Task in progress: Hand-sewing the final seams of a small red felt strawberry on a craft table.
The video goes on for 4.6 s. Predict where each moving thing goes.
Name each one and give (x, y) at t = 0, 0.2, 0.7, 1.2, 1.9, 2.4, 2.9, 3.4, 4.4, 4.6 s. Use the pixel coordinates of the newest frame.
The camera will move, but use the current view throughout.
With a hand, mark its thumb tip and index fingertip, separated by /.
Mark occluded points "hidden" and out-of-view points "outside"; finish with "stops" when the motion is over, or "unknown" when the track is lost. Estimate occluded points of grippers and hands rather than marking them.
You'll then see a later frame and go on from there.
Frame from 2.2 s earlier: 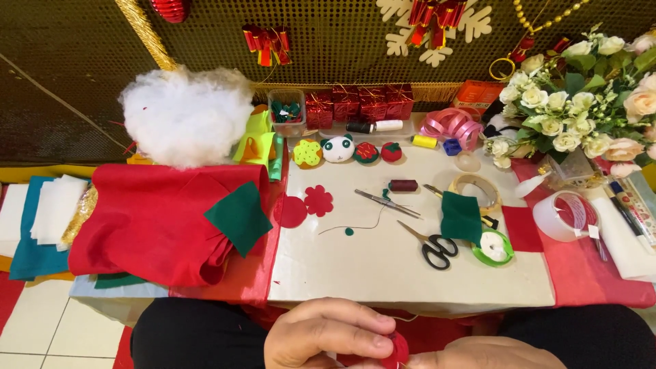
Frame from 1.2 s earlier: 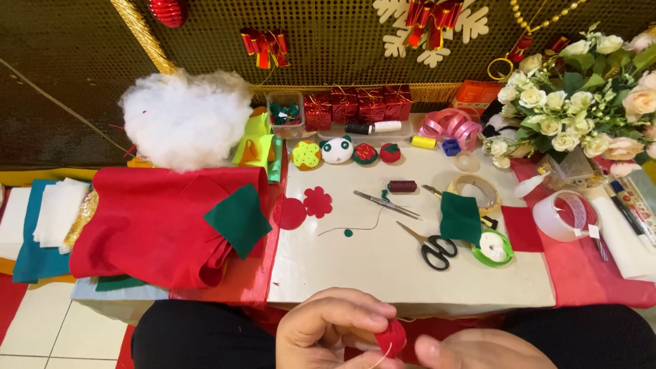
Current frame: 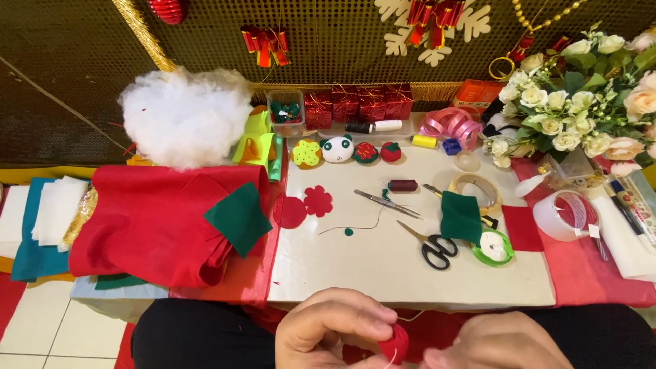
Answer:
sewing needle with white thread: (414, 363) (411, 357) (404, 357) (401, 356) (406, 356) stops
left hand: (395, 359)/(384, 328) (392, 359)/(382, 337) (382, 353)/(380, 339) (374, 349)/(381, 338) (394, 363)/(381, 339) (394, 363)/(382, 332) (400, 362)/(384, 335) (397, 366)/(383, 334) (400, 367)/(387, 341) (402, 367)/(389, 341)
right hand: outside/(410, 365) (429, 358)/(420, 337) (424, 350)/(405, 346) (430, 344)/(411, 339) (412, 358)/(409, 338) (412, 362)/(404, 340) (417, 367)/(406, 343) outside/(404, 341) (425, 357)/(414, 346) (423, 356)/(414, 346)

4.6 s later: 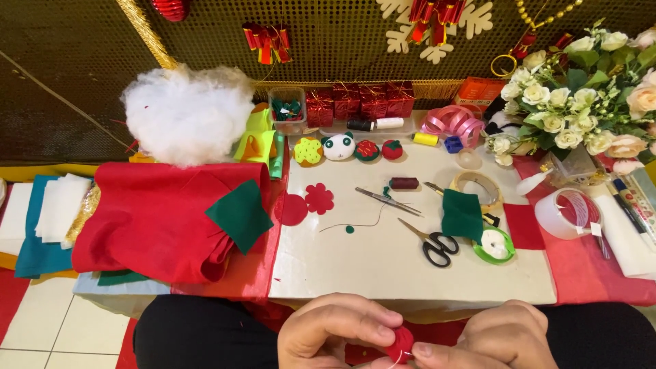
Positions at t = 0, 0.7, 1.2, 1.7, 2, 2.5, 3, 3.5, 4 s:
right hand: (424, 351)/(414, 341) (428, 345)/(417, 337) (422, 344)/(416, 334) (414, 342)/(417, 335) (410, 346)/(415, 336) (409, 347)/(415, 334) (405, 343)/(418, 335) (410, 338)/(412, 336) (416, 348)/(412, 338)

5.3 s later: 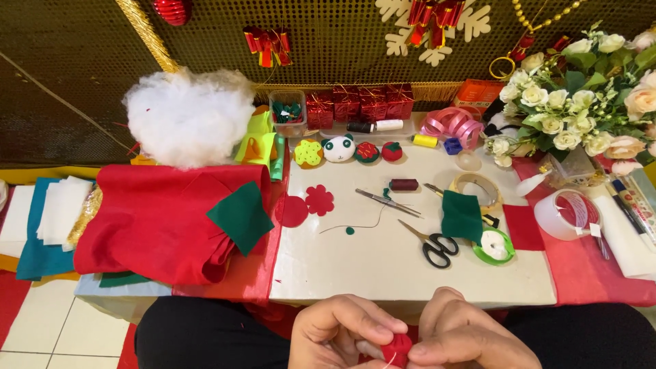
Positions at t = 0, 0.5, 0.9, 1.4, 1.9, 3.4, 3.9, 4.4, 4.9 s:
small red felt strawberry: (397, 351) (398, 351) (399, 353) (399, 355) (399, 354) (402, 356) (407, 355) (406, 336) (424, 363)
sewing needle with white thread: (409, 357) (411, 357) (411, 358) (412, 359) (412, 359) (414, 360) (418, 358) (419, 318) (474, 337)
left hand: (393, 365)/(383, 336) (395, 365)/(387, 337) (397, 366)/(387, 337) (394, 365)/(387, 343) (395, 366)/(387, 340) outside/(387, 344) (400, 365)/(393, 343) (413, 356)/(389, 297) outside/(409, 285)
right hand: outside/(405, 353) outside/(406, 354) (426, 368)/(408, 357) outside/(412, 356) outside/(408, 355) outside/(413, 357) outside/(433, 357) (439, 351)/(425, 328) (515, 277)/(499, 287)

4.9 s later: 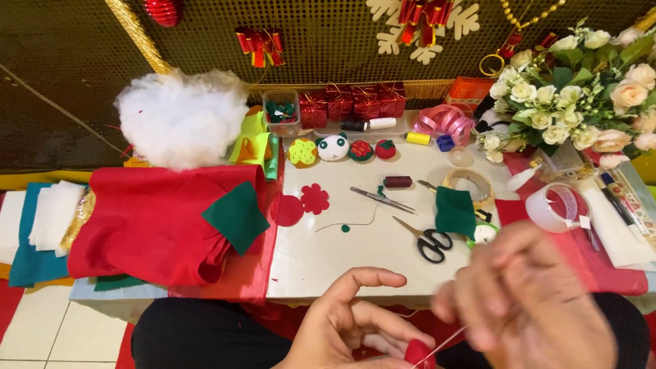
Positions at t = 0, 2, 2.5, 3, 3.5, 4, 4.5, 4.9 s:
small red felt strawberry: (419, 355) outside outside outside (395, 368) (396, 364) stops
sewing needle with white thread: (466, 327) hidden hidden hidden outside hidden hidden hidden
left hand: (408, 366)/(403, 280) outside/(427, 362) outside outside outside/(392, 356) outside/(395, 355) stops

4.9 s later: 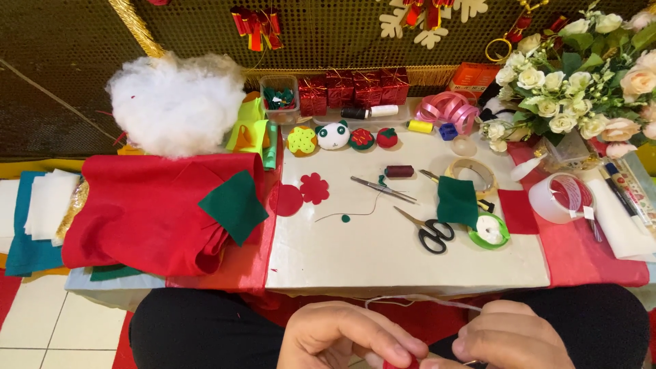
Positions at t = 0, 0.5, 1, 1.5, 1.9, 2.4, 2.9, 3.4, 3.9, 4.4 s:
sewing needle with white thread: hidden (467, 368) (456, 366) (446, 363) (437, 362) (448, 365) (460, 368) outside (418, 360) (419, 356)
left hand: outside/(401, 356) outside/(404, 354) outside/(406, 353) outside/(401, 351) outside/(417, 348) outside/(423, 354) outside/(425, 355) outside/(420, 352) outside/(407, 343) (410, 362)/(398, 349)
right hand: (448, 360)/(461, 343) (463, 367)/(461, 350) outside/(457, 357) (431, 358)/(453, 356) outside (457, 367)/(458, 366) (454, 359)/(452, 366) (446, 351)/(462, 355) (422, 358)/(417, 355) (429, 355)/(418, 356)

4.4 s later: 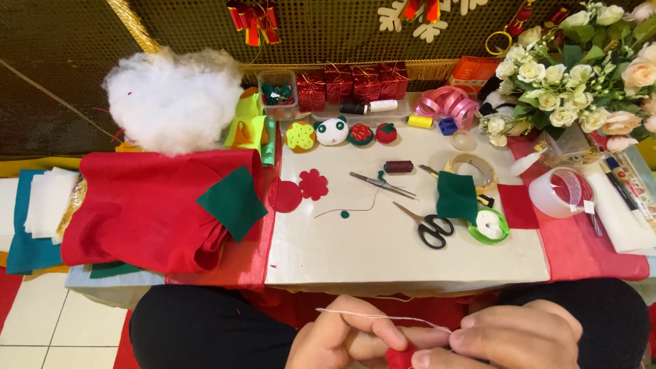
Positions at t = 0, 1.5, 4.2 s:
left hand: (409, 358)/(397, 345) (408, 351)/(401, 353) outside
right hand: (429, 351)/(417, 352) (423, 362)/(413, 352) (456, 344)/(430, 357)

